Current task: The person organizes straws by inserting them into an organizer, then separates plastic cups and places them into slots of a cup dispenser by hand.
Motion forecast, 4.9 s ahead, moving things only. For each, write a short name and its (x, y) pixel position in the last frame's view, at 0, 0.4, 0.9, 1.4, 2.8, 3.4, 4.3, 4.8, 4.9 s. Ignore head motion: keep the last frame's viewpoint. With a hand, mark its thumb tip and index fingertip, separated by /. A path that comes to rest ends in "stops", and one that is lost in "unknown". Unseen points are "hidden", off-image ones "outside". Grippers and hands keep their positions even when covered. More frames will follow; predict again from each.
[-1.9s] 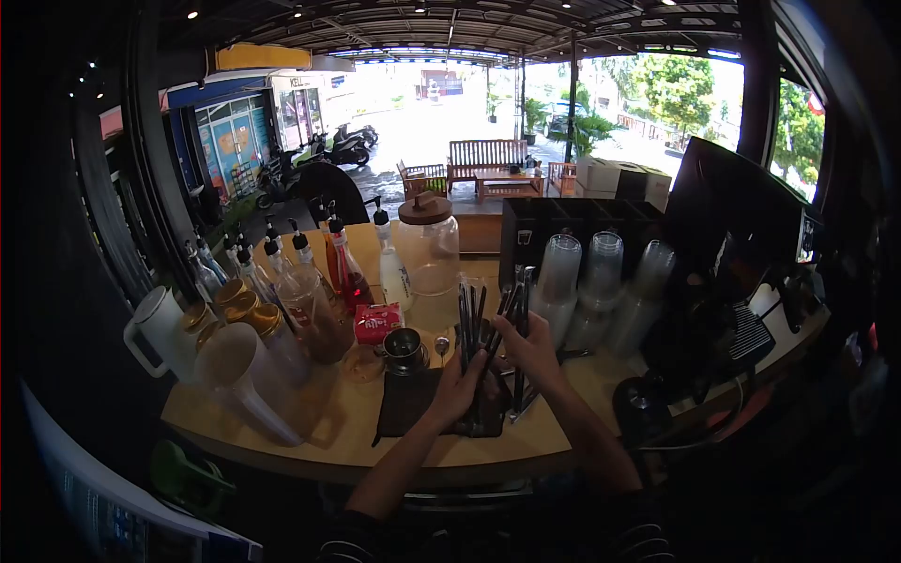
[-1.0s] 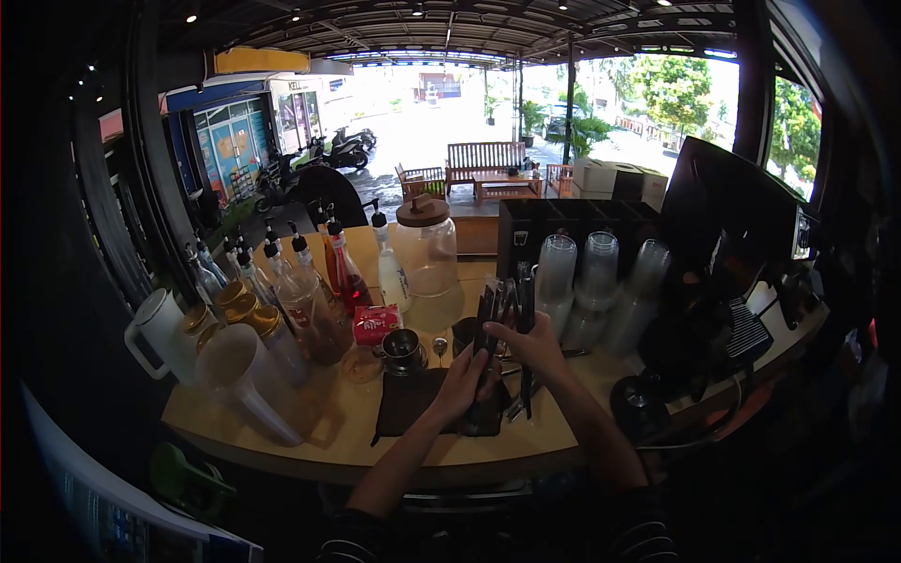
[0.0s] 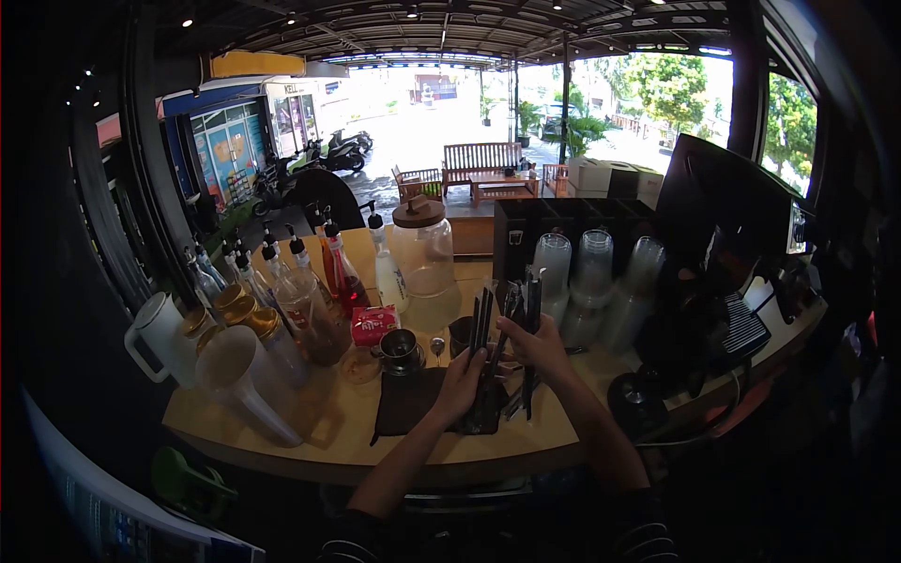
bundle of black wrapped straws: (515, 335) (560, 322) (500, 354) (531, 336) (511, 341) (534, 333) (475, 327) (471, 329) (468, 331)
left hand: (482, 349)/(497, 347) (459, 332)/(477, 335) (501, 317)/(516, 324) (521, 350)/(526, 356) (481, 311)/(501, 313) (520, 350)/(504, 333) (489, 358)/(482, 345) (494, 348)/(490, 350) (492, 345)/(489, 347)
right hand: (500, 319)/(507, 332) (537, 304)/(536, 305) (509, 368)/(502, 342) (529, 313)/(526, 313) (508, 358)/(507, 344) (508, 339)/(518, 329) (455, 323)/(461, 315) (454, 308)/(449, 295) (447, 313)/(443, 286)

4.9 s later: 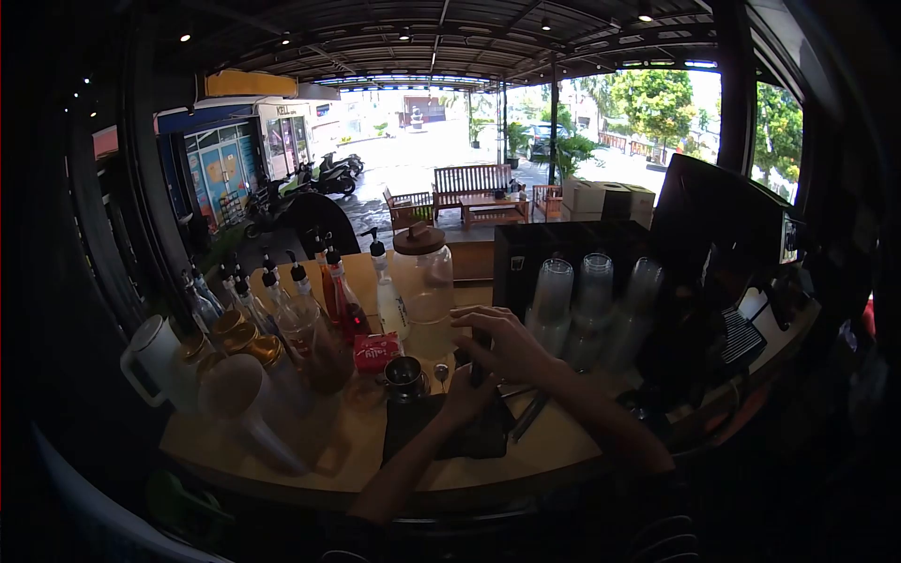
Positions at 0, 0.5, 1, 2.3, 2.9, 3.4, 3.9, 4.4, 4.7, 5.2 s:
bundle of black wrapped straws: (479, 359) (526, 310) (640, 192) (611, 214) (616, 217) stops
bundle of black wrapped straws: (529, 412) (529, 412) (529, 412) (529, 412) (529, 412) (529, 412) (536, 404) (551, 409) (548, 413) (532, 382)
left hand: (500, 371)/(497, 373) (540, 347)/(523, 311) (624, 223)/(604, 204) (608, 233)/(595, 216) (618, 240)/(608, 214) (517, 393)/(509, 382) (501, 406)/(500, 397) (497, 403)/(496, 397) (491, 406)/(490, 398) (481, 387)/(484, 379)
right hand: (460, 342)/(455, 315) (511, 264)/(521, 281) (632, 135)/(633, 158) (610, 233)/(613, 220) (603, 211)/(605, 197) (552, 394)/(538, 379) (553, 398)/(546, 392) (557, 410)/(552, 408) (556, 416)/(551, 412) (535, 388)/(536, 385)

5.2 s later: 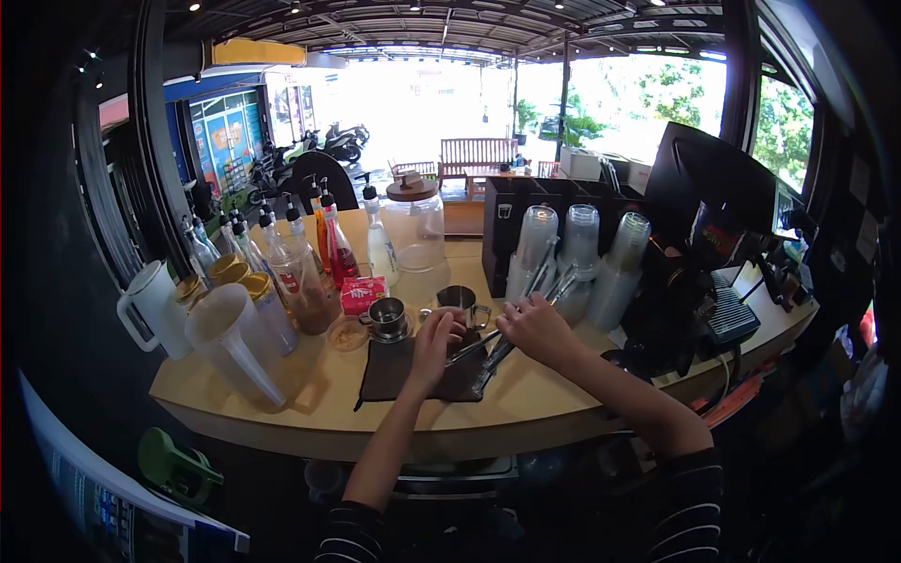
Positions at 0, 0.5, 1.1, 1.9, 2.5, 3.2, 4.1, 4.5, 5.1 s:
bundle of black wrapped straws: (512, 327) (420, 324) (384, 340) (406, 339) (392, 334) (387, 332) (414, 335) stops
left hand: (457, 321)/(461, 314) (425, 347)/(427, 344) (397, 347)/(401, 371) (419, 356)/(435, 356) (402, 350)/(419, 362) (393, 342)/(412, 343) (424, 340)/(436, 343) (426, 343)/(439, 345) (409, 340)/(425, 345)
right hand: (512, 326)/(514, 323) (423, 356)/(415, 342) (383, 307)/(382, 277) (416, 375)/(410, 377) (439, 358)/(438, 356) (440, 305)/(447, 313) (435, 336)/(438, 314) (447, 298)/(442, 306) (428, 300)/(434, 310)

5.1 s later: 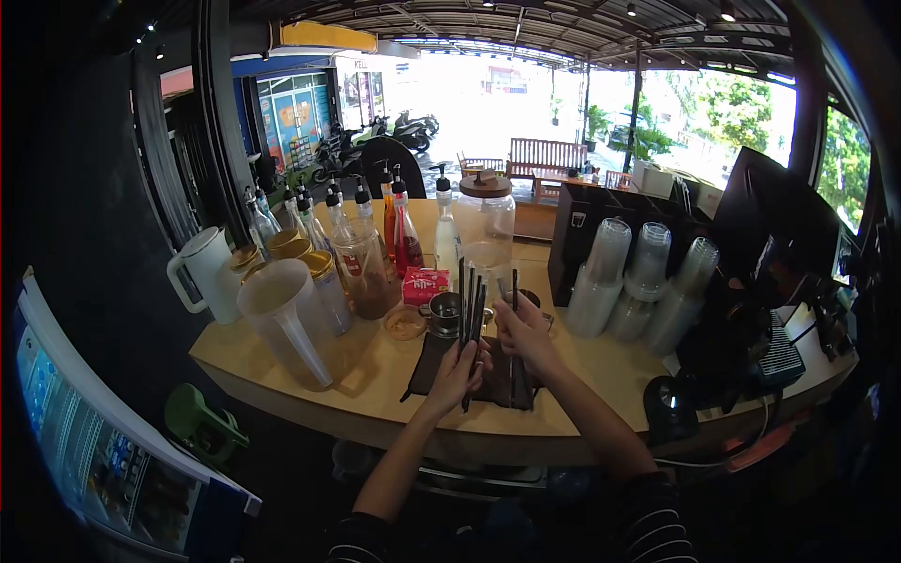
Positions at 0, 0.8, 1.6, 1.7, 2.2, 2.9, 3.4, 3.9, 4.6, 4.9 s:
bundle of black wrapped straws: (479, 331) (501, 328) (505, 317) (508, 315) (528, 330) (517, 325) (504, 341) (597, 291) (717, 154) (697, 177)
left hand: (470, 340)/(485, 346) (486, 349)/(502, 359) (431, 306)/(455, 296) (458, 319)/(466, 297) (500, 336)/(504, 316) (523, 360)/(512, 326) (519, 348)/(513, 341) (612, 336)/(595, 311) (689, 181)/(677, 169) (685, 190)/(673, 176)
right hand: (497, 302)/(500, 313) (488, 306)/(492, 320) (511, 335)/(511, 325) (507, 335)/(509, 328) (513, 316)/(505, 322) (499, 326)/(504, 326) (490, 331)/(485, 285) (596, 241)/(602, 265) (716, 105)/(710, 132) (689, 145)/(691, 149)

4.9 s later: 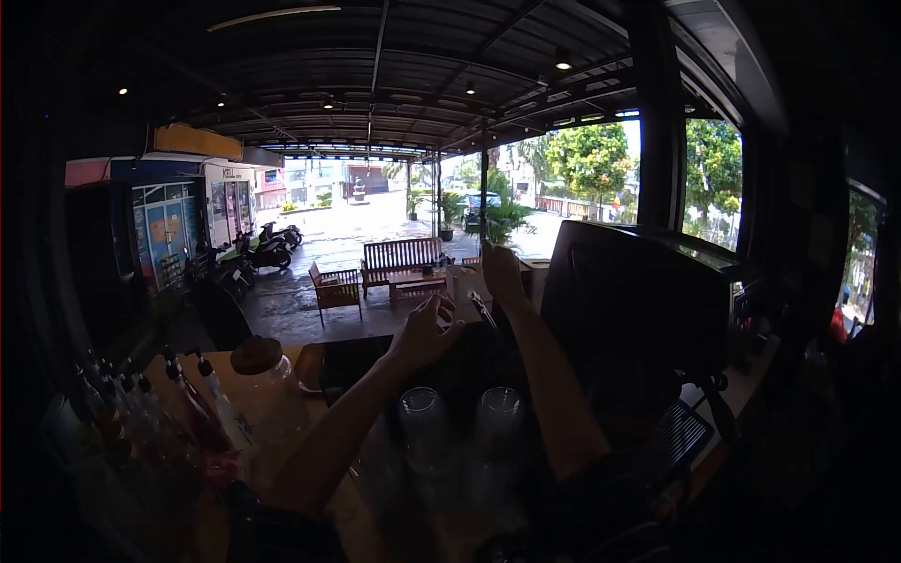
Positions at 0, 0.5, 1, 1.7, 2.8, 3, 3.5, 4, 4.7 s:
bundle of black wrapped straws: (496, 289) (484, 301) (481, 304) hidden hidden hidden hidden hidden hidden
short stack of clear plastic cups: (369, 430) (369, 430) (369, 430) (369, 430) (367, 435) (358, 469) (357, 476) (359, 477) (339, 475)
wide stack of clear plastic cups: (377, 486) (377, 486) (377, 486) (377, 486) (385, 490) (381, 525) (375, 528) (370, 530) (367, 529)
tall stack of clear plastic cups: (427, 439) (427, 439) (427, 439) (427, 439) (427, 439) (427, 439) (429, 450) (421, 466) (421, 466)
left hand: (462, 326)/(447, 308) (456, 327)/(445, 304) (455, 332)/(443, 307) (401, 359)/(391, 322) (402, 483)/(342, 438) (395, 519)/(335, 472) (391, 526)/(334, 486) (389, 531)/(331, 486) (388, 536)/(336, 491)
right hand: (475, 251)/(482, 253) (475, 308)/(470, 294) (468, 329)/(474, 301) (410, 320)/(448, 273) (408, 541)/(414, 515) (414, 530)/(421, 505) (408, 428)/(430, 383) (369, 504)/(387, 447) (342, 528)/(361, 458)

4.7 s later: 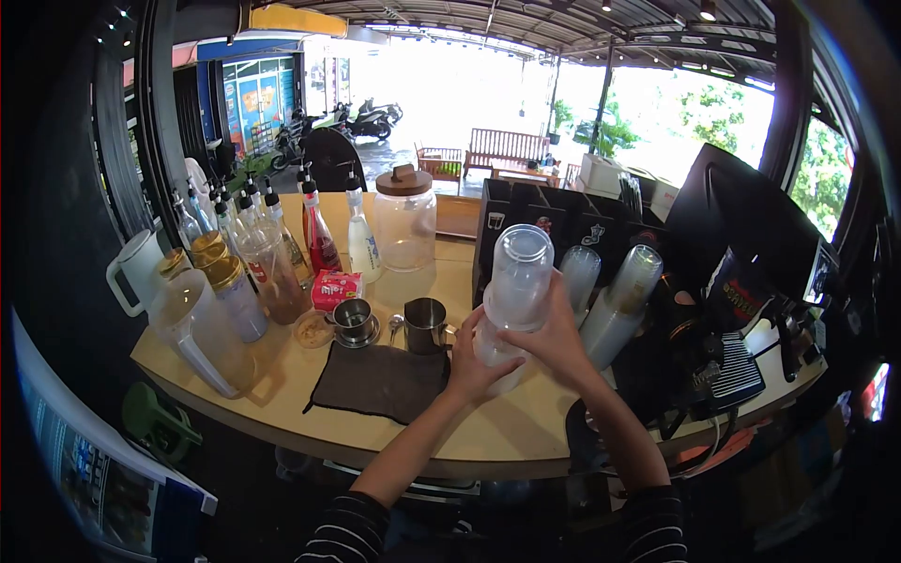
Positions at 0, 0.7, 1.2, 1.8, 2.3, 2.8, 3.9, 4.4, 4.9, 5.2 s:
short stack of clear plastic cups: (518, 277) (437, 313) (443, 320) (459, 324) (451, 324) (430, 303) (519, 179) (514, 205) hidden hidden
wide stack of clear plastic cups: (497, 355) (505, 332) stops
left hand: (520, 362)/(482, 309) (432, 358)/(395, 294) (434, 361)/(400, 298) (444, 346)/(423, 300) (442, 346)/(419, 299) (440, 318)/(408, 277) (456, 224)/(428, 175) (454, 231)/(431, 188) (479, 262)/(464, 221) (516, 368)/(488, 298)
right hand: (501, 334)/(537, 268) (492, 340)/(513, 278) (514, 345)/(497, 336) (525, 333)/(508, 316) (519, 334)/(501, 319) (492, 353)/(486, 326) (518, 177)/(526, 143) (509, 215)/(513, 197) (511, 204)/(520, 185) (522, 300)/(547, 255)

